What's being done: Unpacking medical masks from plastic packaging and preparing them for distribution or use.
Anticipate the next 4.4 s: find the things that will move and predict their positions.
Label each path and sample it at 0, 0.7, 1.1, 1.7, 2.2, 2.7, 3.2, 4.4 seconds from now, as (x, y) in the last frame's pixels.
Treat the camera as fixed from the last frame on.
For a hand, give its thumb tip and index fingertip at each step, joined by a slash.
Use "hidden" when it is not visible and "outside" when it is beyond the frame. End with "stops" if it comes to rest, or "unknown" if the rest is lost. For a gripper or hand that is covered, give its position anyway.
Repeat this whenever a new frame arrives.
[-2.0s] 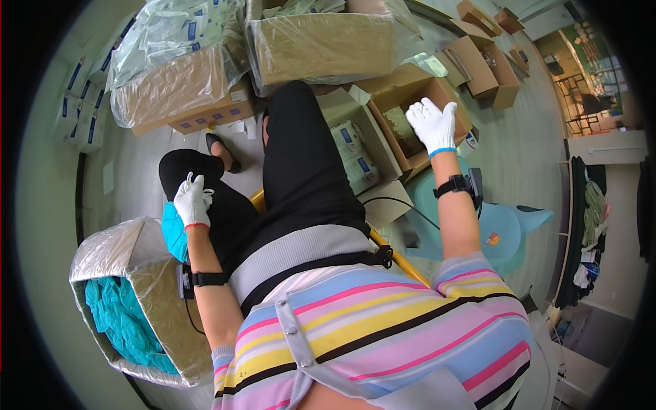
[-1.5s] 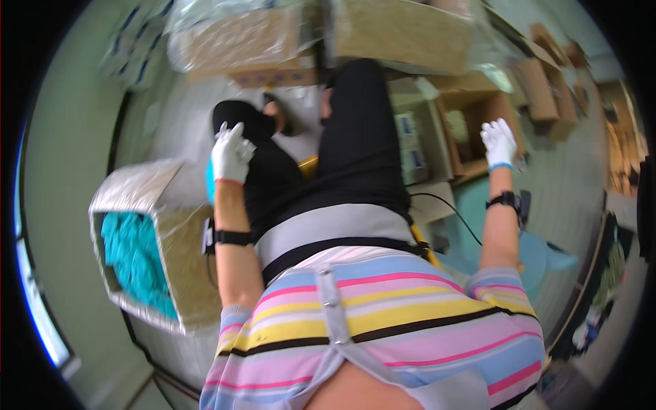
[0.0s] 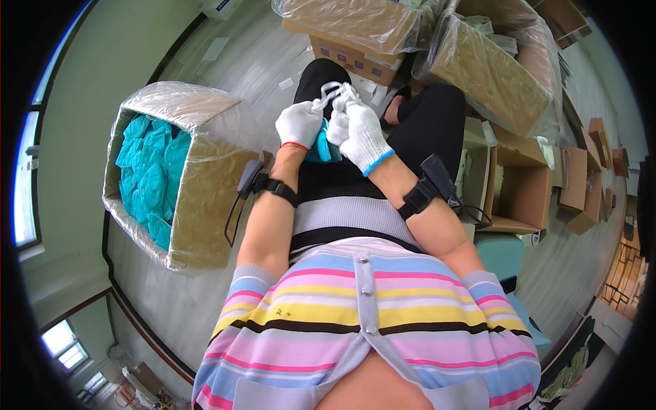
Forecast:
stack of teal masks: (324, 147) (304, 126) (337, 167) (366, 130) (373, 151) (332, 132) (364, 144) hidden
bunch of white elastic straps: (336, 93) (414, 137) (375, 146) (408, 124) (408, 105) (369, 91) (425, 130) hidden
left hand: (320, 100)/(314, 112) (296, 74)/(302, 98) (324, 68)/(332, 94) (354, 95)/(347, 99) (367, 109)/(370, 111) (341, 86)/(330, 97) (364, 99)/(359, 107) (136, 197)/(124, 201)
right hand: (348, 93)/(347, 104) (399, 120)/(382, 134) (360, 149)/(356, 145) (386, 134)/(383, 123) (412, 103)/(391, 109) (372, 85)/(369, 100) (420, 119)/(411, 136) (513, 30)/(497, 31)

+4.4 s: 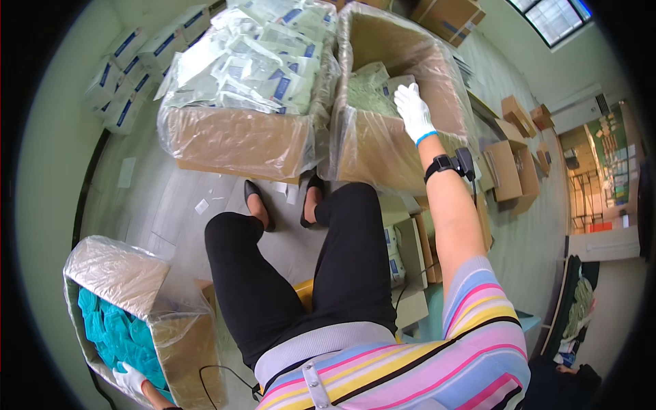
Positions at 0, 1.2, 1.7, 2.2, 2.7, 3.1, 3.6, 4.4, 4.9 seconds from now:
left hand: (119, 361)/(111, 367) (221, 344)/(220, 344) (223, 338)/(222, 338) (228, 344)/(227, 344) (230, 353)/(230, 354) (231, 358)/(231, 358) (235, 363)/(236, 363) (236, 357)/(237, 357) (236, 357)/(237, 358)
right hand: (415, 82)/(396, 86) (391, 340)/(391, 342) (393, 363)/(394, 359) (397, 345)/(396, 344) (396, 340)/(397, 340) stops

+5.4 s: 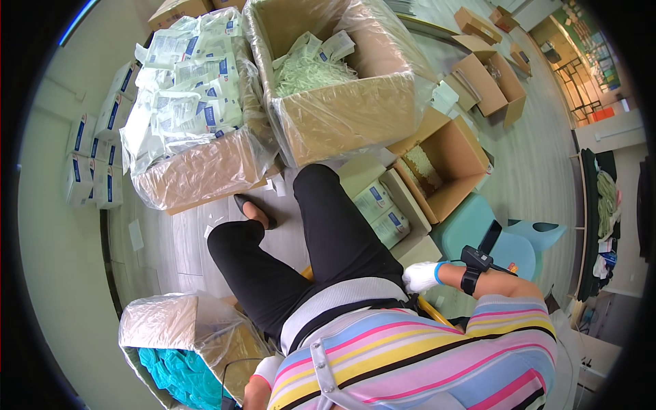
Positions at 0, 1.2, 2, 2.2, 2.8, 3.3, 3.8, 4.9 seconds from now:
left hand: (286, 361)/(289, 361) (292, 366)/(293, 367) (294, 367)/(290, 368) (292, 368)/(287, 369) (293, 366)/(287, 366) (292, 362)/(288, 363) (288, 359)/(284, 360) (271, 354)/(266, 360)
right hand: (411, 291)/(413, 290) (409, 292)/(412, 290) (410, 291)/(412, 289) (409, 291)/(413, 290) (410, 290)/(413, 290) (410, 290)/(413, 289) (412, 289)/(413, 289) (381, 203)/(380, 204)

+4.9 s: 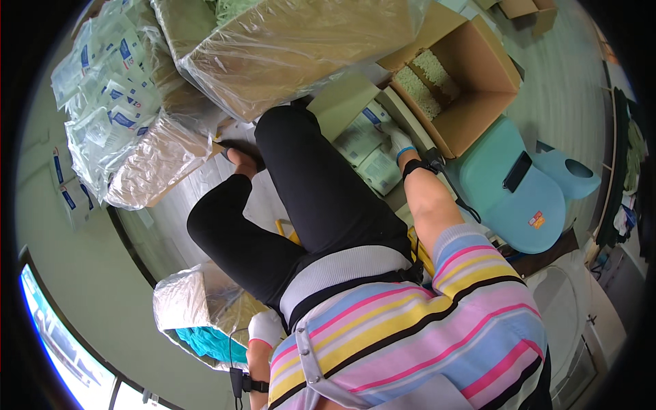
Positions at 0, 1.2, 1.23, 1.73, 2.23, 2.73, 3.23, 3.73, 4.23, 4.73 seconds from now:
white plastic mask packaging: (364, 131) (293, 214) (296, 218) (306, 215) (278, 221) (321, 204) (314, 174) (308, 184) (320, 190) (307, 188)
teal folded mask: hidden hidden hidden hidden hidden hidden (301, 296) (289, 287) (298, 291) (212, 327)
left hand: (278, 316)/(276, 321) (270, 249)/(269, 238) (269, 253)/(270, 241) (287, 266)/(284, 262) (257, 281)/(253, 286) (298, 295)/(298, 299) (260, 350)/(262, 349) (269, 291)/(260, 288) (283, 282)/(282, 277) (180, 347)/(172, 341)
right hand: (384, 123)/(383, 123) (321, 240)/(314, 219) (316, 242)/(308, 215) (290, 248)/(296, 240) (260, 286)/(258, 284) (258, 245)/(272, 257) (287, 195)/(295, 202) (264, 289)/(276, 276) (271, 298)/(284, 286) (276, 299)/(278, 277)

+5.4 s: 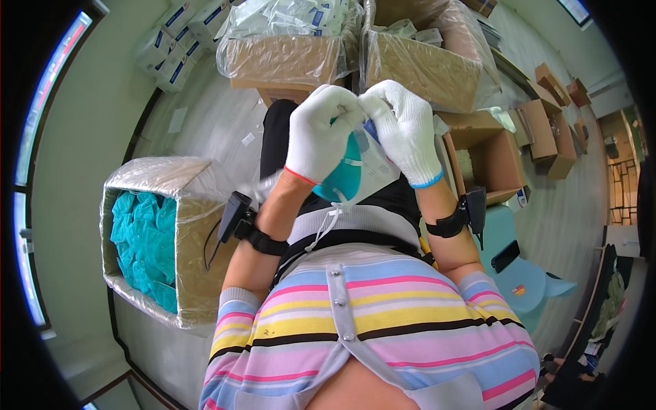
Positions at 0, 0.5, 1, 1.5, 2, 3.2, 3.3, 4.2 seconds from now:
white plastic mask packaging: (373, 164) (382, 162) (396, 167) (373, 171) (363, 163) (332, 157) (331, 156) (332, 135)
teal folded mask: (339, 172) (342, 179) (258, 222) (291, 208) (225, 203) (268, 203) (269, 201) (285, 179)
teal folded mask: hidden hidden (389, 132) (357, 151) (227, 138) (292, 208) (293, 206) (304, 177)
left hand: (359, 116)/(357, 111) (368, 128)/(368, 126) (293, 172)/(299, 163) (333, 146)/(335, 136) (205, 161)/(209, 148) (301, 168)/(304, 147) (301, 167)/(305, 149) (308, 121)/(315, 121)
right hand: (365, 98)/(365, 101) (385, 84)/(379, 98) (449, 71)/(438, 84) (398, 75)/(393, 92) (389, 94)/(382, 99) (356, 71)/(329, 92) (331, 115)/(325, 114) (329, 112)/(322, 102)

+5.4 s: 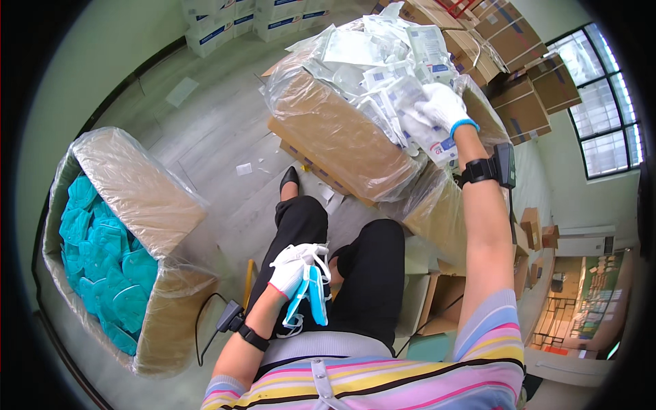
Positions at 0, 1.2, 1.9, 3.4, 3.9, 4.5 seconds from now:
white plastic mask packaging: (422, 121) (399, 116) (401, 112) hidden hidden hidden
teal folded mask: (297, 299) (298, 297) (305, 296) (420, 330) (387, 300) (393, 313)
teal folded mask: (318, 297) (318, 294) (325, 287) (462, 297) (413, 285) (410, 299)
left hand: (316, 255)/(325, 253) (317, 254)/(327, 252) (325, 253)/(336, 253) (481, 284)/(478, 271) (452, 232)/(434, 225) (457, 256)/(444, 250)
right hand: (418, 102)/(420, 92) (394, 103)/(406, 89) (416, 95)/(425, 84) (422, 286)/(419, 266) (391, 304)/(386, 296) (446, 302)/(461, 286)

